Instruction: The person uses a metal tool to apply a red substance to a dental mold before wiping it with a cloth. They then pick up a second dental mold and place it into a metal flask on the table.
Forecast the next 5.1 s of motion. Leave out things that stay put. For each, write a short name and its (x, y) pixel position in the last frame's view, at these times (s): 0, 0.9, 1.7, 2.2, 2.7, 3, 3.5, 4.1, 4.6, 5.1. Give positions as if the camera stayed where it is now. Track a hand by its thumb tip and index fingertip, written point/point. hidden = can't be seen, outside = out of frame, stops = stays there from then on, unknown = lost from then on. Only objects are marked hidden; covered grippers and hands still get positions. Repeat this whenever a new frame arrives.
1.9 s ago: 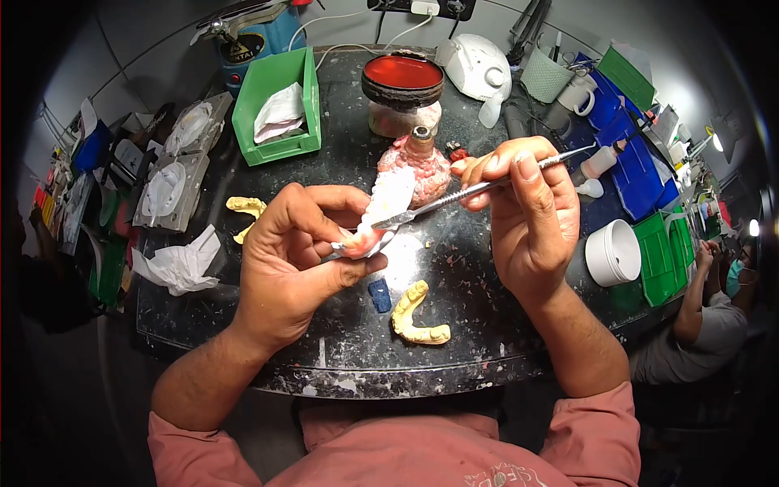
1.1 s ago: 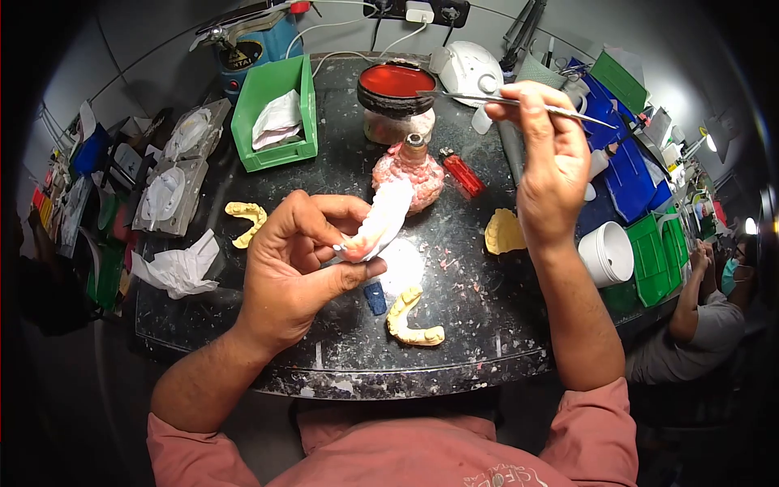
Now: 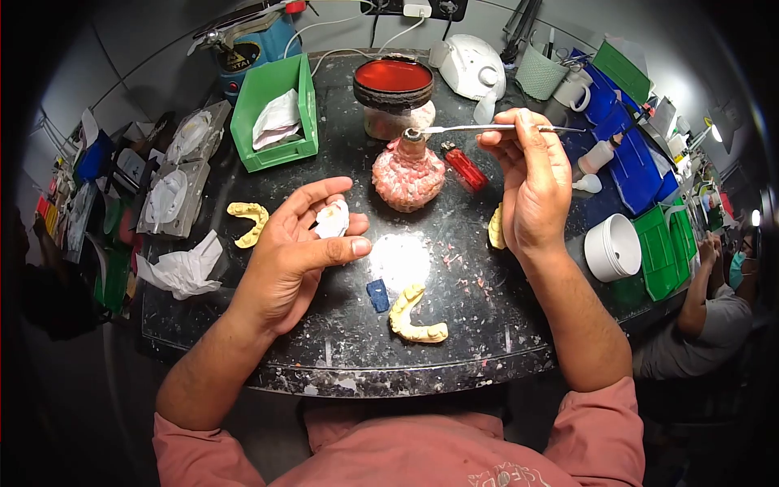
metal wax spatula: (497, 128) (487, 143) (454, 189) (460, 189) (454, 193) (457, 193) (448, 201) (442, 204) (468, 176) (499, 133)
white dental cast with pink wax: (332, 220) (340, 232) (337, 235) (339, 235) (339, 234) (339, 234) (338, 234) (337, 235) (337, 225) (333, 213)
left hand: (357, 241)/(345, 199) (376, 252)/(375, 221) (356, 301)/(370, 194) (357, 302)/(370, 195) (354, 302)/(373, 197) (353, 303)/(372, 198) (353, 304)/(375, 199) (354, 305)/(377, 201) (351, 285)/(372, 191) (337, 252)/(351, 177)
right hand: (531, 119)/(509, 118) (528, 133)/(500, 130) (482, 185)/(460, 173) (492, 183)/(470, 173) (483, 190)/(462, 176) (484, 189)/(462, 174) (476, 193)/(453, 184) (468, 198)/(446, 188) (509, 154)/(481, 158) (530, 122)/(510, 123)

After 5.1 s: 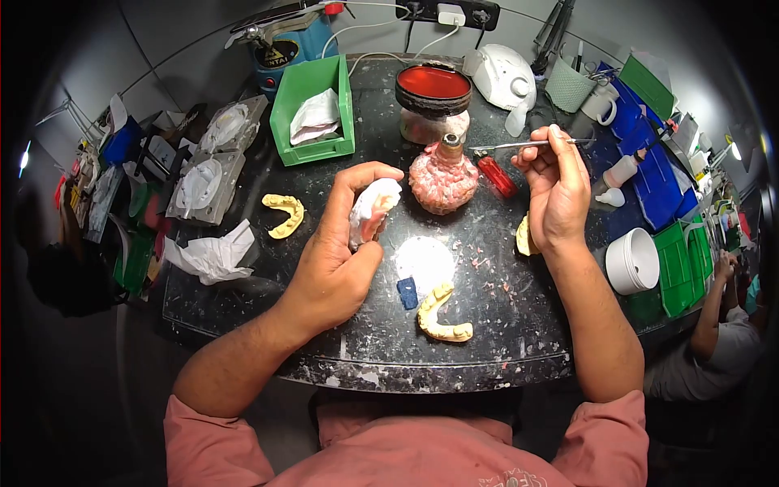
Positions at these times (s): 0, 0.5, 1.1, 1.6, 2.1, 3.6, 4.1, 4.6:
metal wax spatula: (531, 144) (525, 148) (523, 149) (523, 149) (523, 142) (484, 269) (492, 265) (631, 148)
white dental cast with pink wax: (372, 209) (354, 202) (370, 192) (366, 191) (383, 206) (386, 232) (390, 231) (202, 196)
left hand: (373, 247)/(393, 176) (383, 242)/(390, 170) (329, 213)/(416, 182) (323, 204)/(403, 175) (332, 222)/(424, 210) (349, 258)/(432, 219) (352, 259)/(434, 220) (261, 215)/(279, 143)
right hand: (560, 134)/(542, 134) (552, 136)/(535, 139) (551, 136)/(532, 141) (551, 136)/(532, 140) (547, 153)/(532, 135) (447, 274)/(437, 255) (446, 272)/(435, 251) (602, 138)/(567, 118)

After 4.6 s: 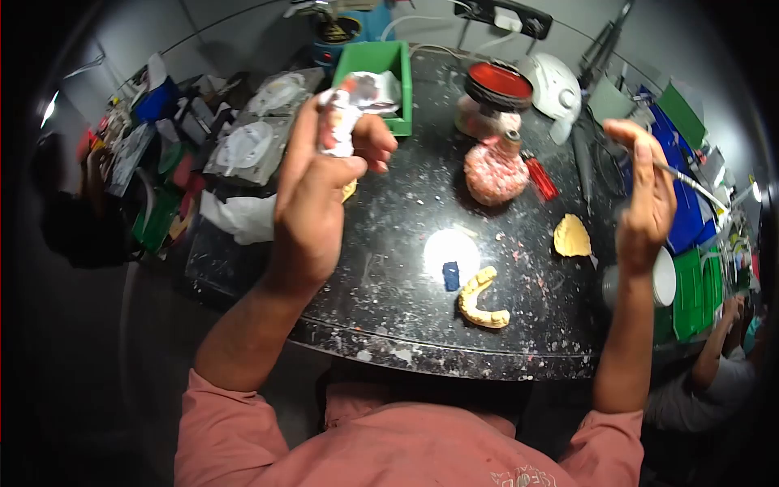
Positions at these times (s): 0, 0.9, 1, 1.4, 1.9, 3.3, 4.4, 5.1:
metal wax spatula: (667, 168) (334, 239) (279, 241) (317, 244) (333, 196) stops
white dental cast with pink wax: (340, 116) (166, 273) stops
yellow horseshoe dental model: (470, 304) (313, 274) (265, 272) (226, 253) stops
metal flask half with white plaster: (248, 149) (248, 149) (248, 149) (248, 149) (259, 144) (210, 156) (299, 108) (292, 113)
metal flask half with plaster and teeth: (284, 93) (284, 93) (284, 93) (284, 93) (274, 94) (292, 72) (453, 282) (469, 290)
left hand: (343, 169)/(363, 106) (206, 266)/(190, 239) (204, 264)/(188, 239) (187, 253)/(184, 222) (275, 180)/(223, 136) (209, 223)/(160, 147) (305, 147)/(273, 86) (200, 285)/(183, 225)
right hand: (646, 155)/(618, 133) (324, 301)/(320, 261) (270, 295)/(266, 255) (283, 278)/(312, 247) (269, 112)/(284, 88) (238, 104)/(263, 71) (454, 351)/(462, 228) (372, 386)/(355, 362)

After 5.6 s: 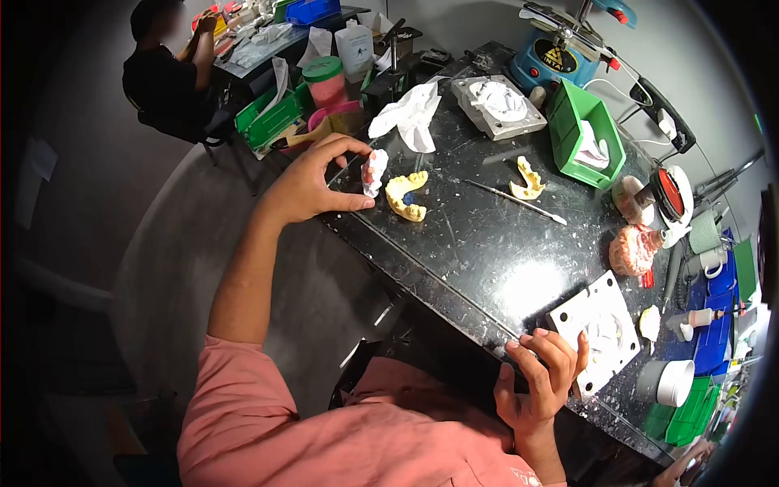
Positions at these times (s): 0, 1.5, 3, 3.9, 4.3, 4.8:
white dental cast with pink wax: (375, 173) (188, 121) (188, 100) hidden hidden hidden
yellow horseshoe dental model: (399, 197) (399, 197) (399, 197) (423, 186) (473, 168) (418, 169)
yellow solid palate model: (650, 323) (650, 323) (650, 323) (650, 322) (661, 329) (623, 225)
left hand: (368, 206)/(370, 153) (212, 127)/(213, 114) (176, 94)/(183, 93) (444, 225)/(448, 167) (479, 212)/(503, 148) (436, 209)/(447, 142)
right hand: (507, 369)/(510, 349) (410, 301)/(405, 291) (423, 323)/(427, 303) (653, 334)/(672, 321) (650, 346)/(680, 318) (510, 180)/(541, 154)

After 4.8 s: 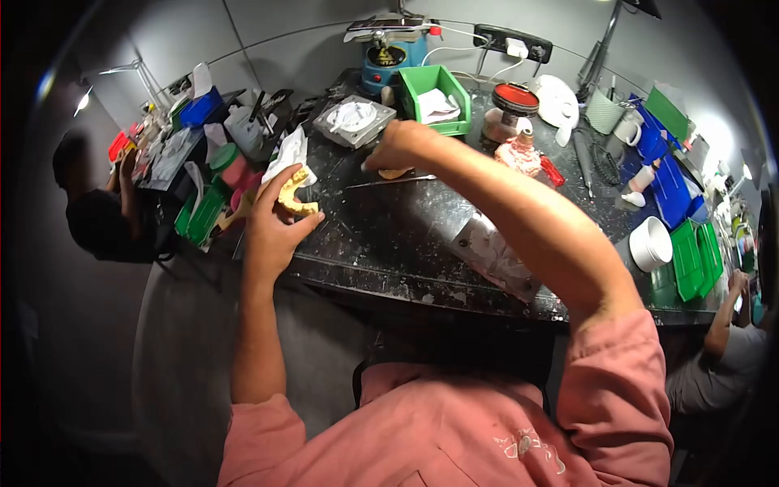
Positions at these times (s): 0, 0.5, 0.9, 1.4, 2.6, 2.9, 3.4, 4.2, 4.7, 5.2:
metal wax spatula: (392, 181) (392, 181) (392, 181) (392, 181) (392, 181) (392, 181) (392, 181) (407, 177) (426, 139) (426, 139)
yellow horseshoe dental model: (292, 195) (317, 102) (382, 101) (437, 105) hidden hidden hidden hidden hidden hidden
yellow horseshoe dental model: (393, 170) (390, 109) (415, 110) (443, 112) hidden hidden hidden hidden hidden hidden
yellow solid palate model: (481, 144) (394, 110) hidden hidden hidden hidden hidden hidden hidden hidden
metal flask half with plaster and teeth: (497, 258) (497, 258) (497, 258) (497, 258) (497, 258) (497, 258) (497, 258) (511, 243) (500, 228) (500, 228)
green plastic bin with papers: (435, 100) (435, 100) (435, 100) (433, 101) (161, 161) (176, 131) (182, 141) stops
crumpled white tissue: (290, 156) (290, 156) (290, 156) (290, 156) (290, 156) (290, 156) (290, 156) (290, 156) (294, 154) (392, 145)
left hand: (318, 216)/(301, 168) (349, 125)/(332, 86) (444, 88)/(423, 86) (419, 92)/(403, 90) (157, 164)/(153, 178) (160, 155)/(156, 150) (181, 194)/(184, 183) (404, 181)/(402, 168) (302, 162)/(278, 150) (372, 150)/(378, 134)
right hand: (370, 169)/(394, 138) (400, 127)/(400, 96) (429, 125)/(441, 97) (584, 281)/(589, 258) (584, 291)/(593, 280) (586, 302)/(596, 285) (598, 307)/(605, 294) (520, 295)/(559, 215) (633, 363)/(608, 345) (571, 204)/(567, 203)

